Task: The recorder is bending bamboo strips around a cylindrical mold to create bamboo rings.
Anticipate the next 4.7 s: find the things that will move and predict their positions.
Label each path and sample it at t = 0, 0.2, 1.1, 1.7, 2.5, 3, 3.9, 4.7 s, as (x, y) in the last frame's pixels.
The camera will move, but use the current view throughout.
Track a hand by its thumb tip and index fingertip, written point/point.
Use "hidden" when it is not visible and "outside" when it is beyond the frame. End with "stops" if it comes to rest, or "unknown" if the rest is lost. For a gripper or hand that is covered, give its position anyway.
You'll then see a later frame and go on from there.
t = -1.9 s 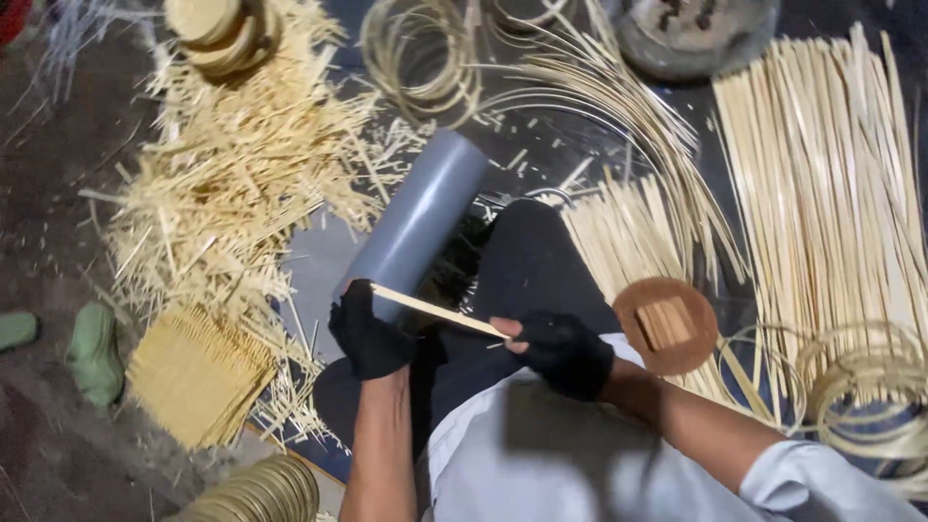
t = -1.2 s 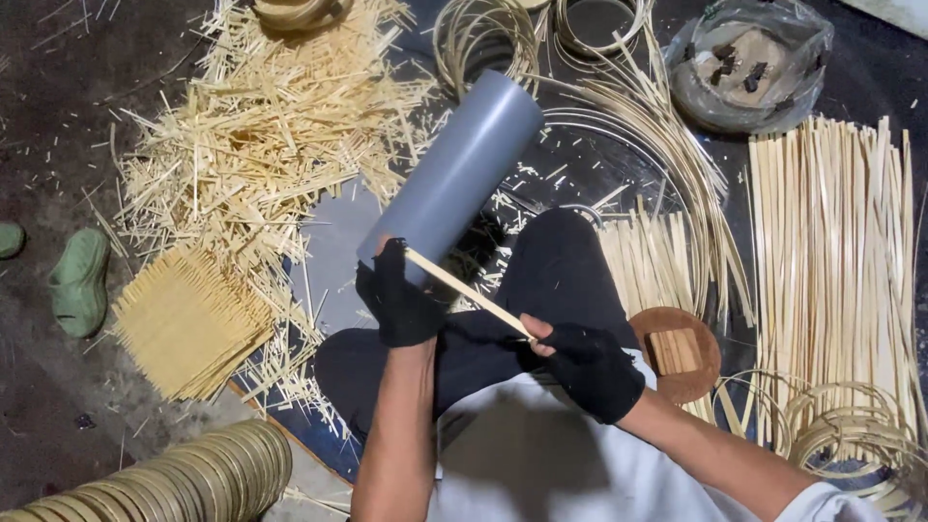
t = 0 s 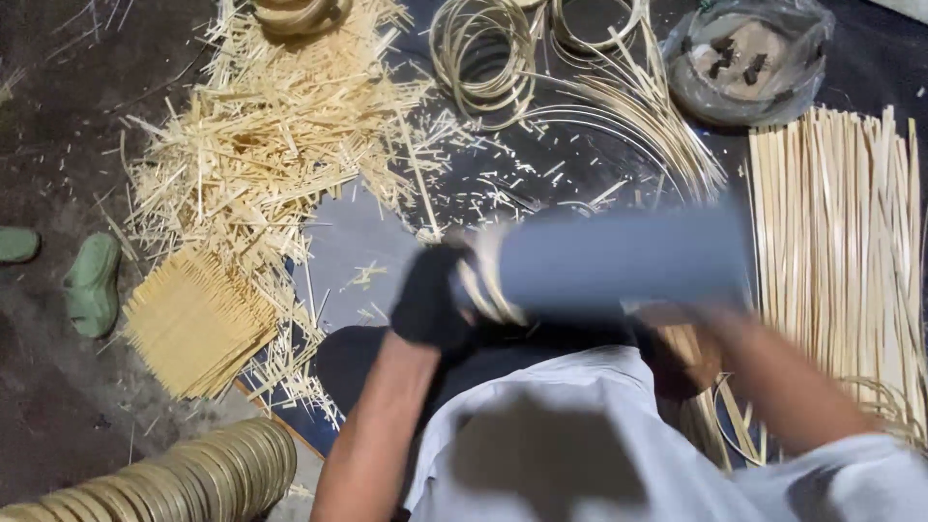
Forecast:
gray plastic pipe mold: (602, 264) (558, 254) (569, 201) (523, 248) (520, 257) (506, 259) (423, 200) (411, 212)
thin bamboo strips: (487, 276) (559, 261) (540, 218) (565, 141) hidden hidden hidden hidden
thin bamboo strips: hidden hidden hidden hidden hidden (859, 288) (509, 289) (509, 297)
left hand: (455, 246)/(474, 236) (563, 307)/(535, 288) (540, 235)/(511, 225) (538, 286)/(508, 278) (509, 276)/(494, 266) (483, 272)/(467, 277) (399, 234)/(378, 232) (380, 240)/(374, 245)
right hand: (575, 254)/(567, 242) (596, 258)/(591, 246) (567, 221)/(536, 213) (669, 197)/(664, 196) (745, 350)/(776, 348) (823, 349)/(830, 362) (616, 348)/(629, 358) (641, 348)/(654, 355)

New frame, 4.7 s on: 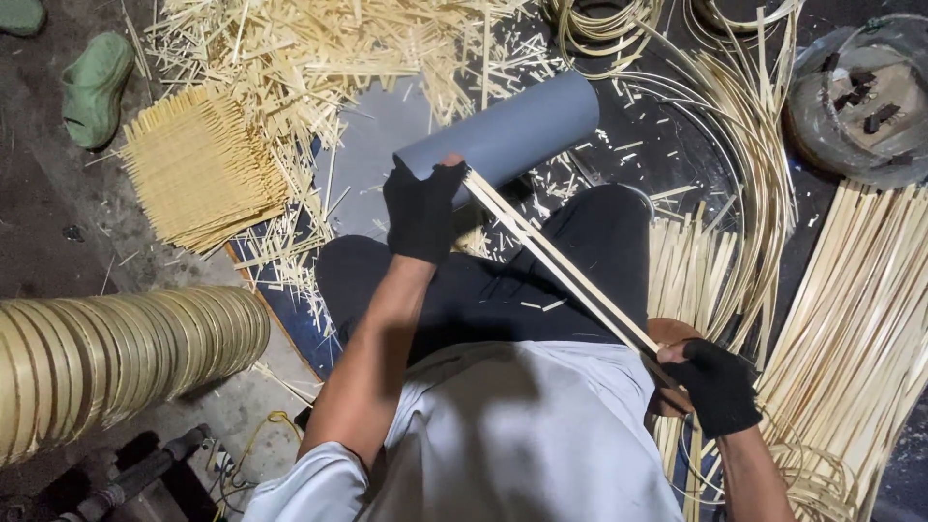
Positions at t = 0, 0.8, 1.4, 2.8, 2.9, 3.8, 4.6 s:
gray plastic pipe mold: (500, 135) (537, 158) (543, 168) (623, 216) (622, 196) (753, 351) (669, 327)
thin bamboo strips: (558, 264) (537, 245) (529, 242) (628, 214) (622, 195) (453, 339) (589, 278)
left hand: (458, 156)/(443, 157) (493, 176)/(473, 168) (479, 187)/(483, 177) (609, 279)/(602, 255) (611, 259)/(600, 241) (522, 305)/(513, 266) (547, 240)/(556, 225)
right hand: (662, 357)/(669, 367) (585, 314)/(581, 285) (574, 314)/(574, 282) (661, 264)/(669, 265) (646, 258)/(643, 259) (566, 313)/(515, 300) (666, 215)/(661, 200)

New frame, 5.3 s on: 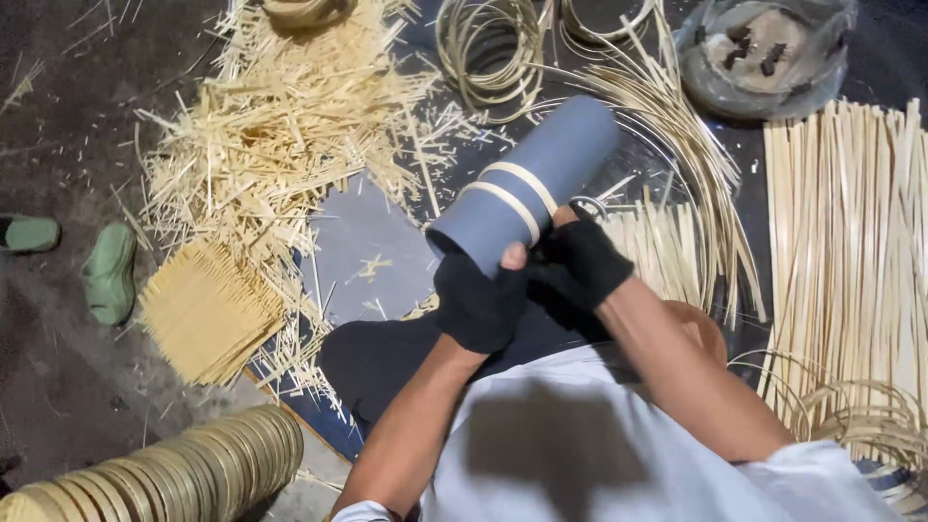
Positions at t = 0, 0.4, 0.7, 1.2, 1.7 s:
gray plastic pipe mold: (525, 184) (549, 191) (524, 177) (505, 247) (578, 264)
thin bamboo strips: (516, 191) (521, 215) (521, 141) hidden hidden
left hand: (529, 247)/(517, 222) (507, 229)/(501, 215) (516, 225)/(497, 204) (502, 277)/(483, 266) (519, 290)/(508, 291)
right hand: (541, 231)/(536, 216) (542, 206)/(523, 195) (581, 196)/(580, 194) (703, 224)/(720, 232) (674, 279)/(675, 276)

